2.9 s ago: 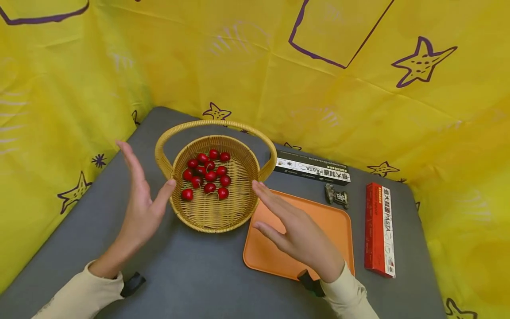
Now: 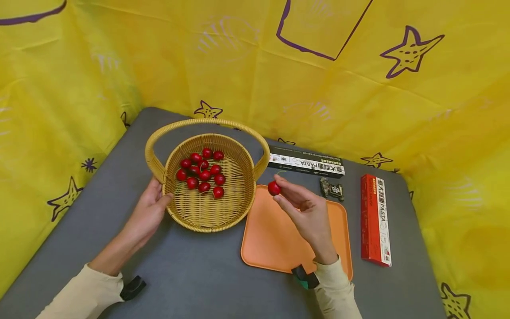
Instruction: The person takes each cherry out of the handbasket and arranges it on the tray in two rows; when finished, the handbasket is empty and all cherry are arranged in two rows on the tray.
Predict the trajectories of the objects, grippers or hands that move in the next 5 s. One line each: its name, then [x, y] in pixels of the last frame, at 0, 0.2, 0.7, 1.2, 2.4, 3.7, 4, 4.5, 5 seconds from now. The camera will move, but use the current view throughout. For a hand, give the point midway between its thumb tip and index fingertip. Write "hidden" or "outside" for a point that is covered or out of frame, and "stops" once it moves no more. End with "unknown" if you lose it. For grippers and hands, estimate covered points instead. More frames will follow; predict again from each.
red cherry: [274, 188] [271, 191] [263, 195] stops
red cherry: [218, 191] [218, 191] [218, 191] [218, 191] [218, 191] [218, 192] [217, 193] [220, 183] [274, 180]
right hand: [272, 192] [269, 193] [259, 197] [261, 197] [256, 189] [209, 192] [208, 192] [214, 184] [270, 181]

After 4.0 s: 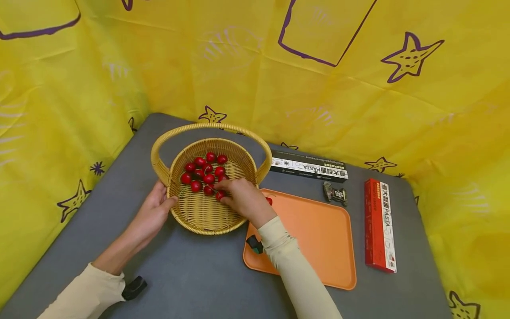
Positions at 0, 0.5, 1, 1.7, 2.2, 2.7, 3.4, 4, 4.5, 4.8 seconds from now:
red cherry: [220, 196] [223, 187] [275, 183] [288, 201] [282, 204] [280, 205] stops
right hand: [211, 195] [217, 188] [272, 185] [285, 200] [279, 203] [277, 202] [276, 196] [216, 190] [201, 190] [202, 190]

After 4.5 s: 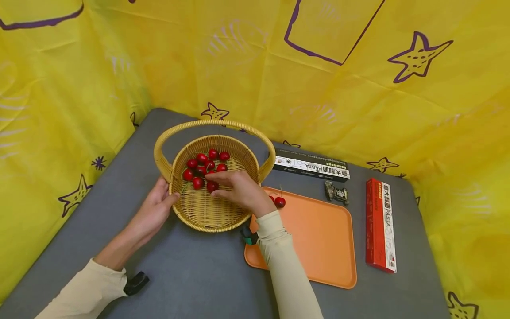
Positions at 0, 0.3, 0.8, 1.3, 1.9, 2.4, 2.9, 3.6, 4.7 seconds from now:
red cherry: [212, 187] [212, 187] [212, 190] [209, 184] [270, 188] [300, 202] [297, 206] stops
right hand: [204, 187] [204, 187] [203, 190] [203, 186] [269, 191] [299, 204] [294, 208] [291, 208] [285, 193]

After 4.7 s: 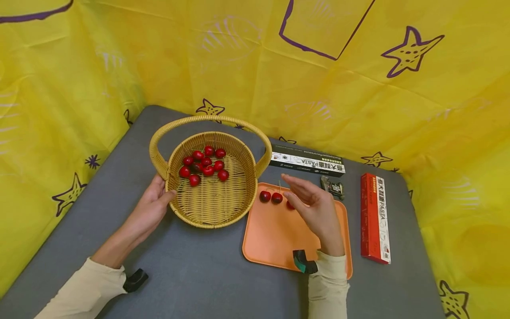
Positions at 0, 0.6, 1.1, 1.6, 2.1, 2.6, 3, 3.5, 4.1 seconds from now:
red cherry: [194, 180] [194, 180] [194, 180] [194, 180] [194, 183] [193, 184] [198, 178] [248, 178] [311, 195]
right hand: [281, 188] [215, 178] [190, 180] [190, 182] [190, 183] [189, 184] [195, 178] [249, 178] [312, 197]

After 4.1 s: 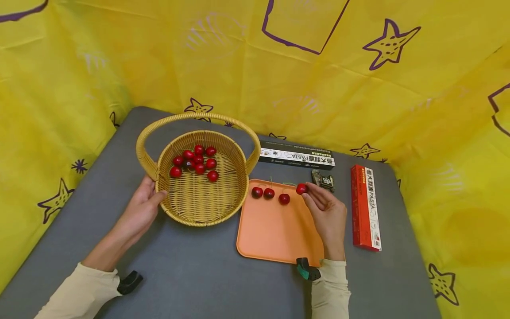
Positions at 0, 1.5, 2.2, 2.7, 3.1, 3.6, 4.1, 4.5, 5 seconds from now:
red cherry: [301, 189] [296, 199] stops
red cherry: [213, 175] [213, 175] [213, 175] [213, 175] [212, 174] [211, 177] [209, 170] [265, 167] [318, 192]
right hand: [303, 190] [304, 187] [223, 169] [204, 169] [204, 172] [203, 177] [202, 170] [260, 169] [315, 191]

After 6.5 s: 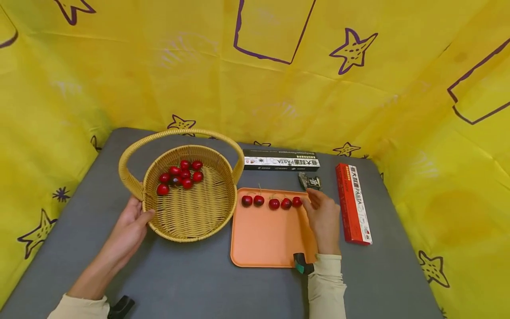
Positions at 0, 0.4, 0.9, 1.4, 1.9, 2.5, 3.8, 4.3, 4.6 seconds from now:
red cherry: [187, 183] [187, 183] [187, 183] [187, 184] [187, 193] [194, 190] [308, 204] [306, 205] hidden
right hand: [300, 193] [260, 178] [181, 182] [181, 188] [179, 196] [188, 192] [306, 203] [309, 197] [284, 184]

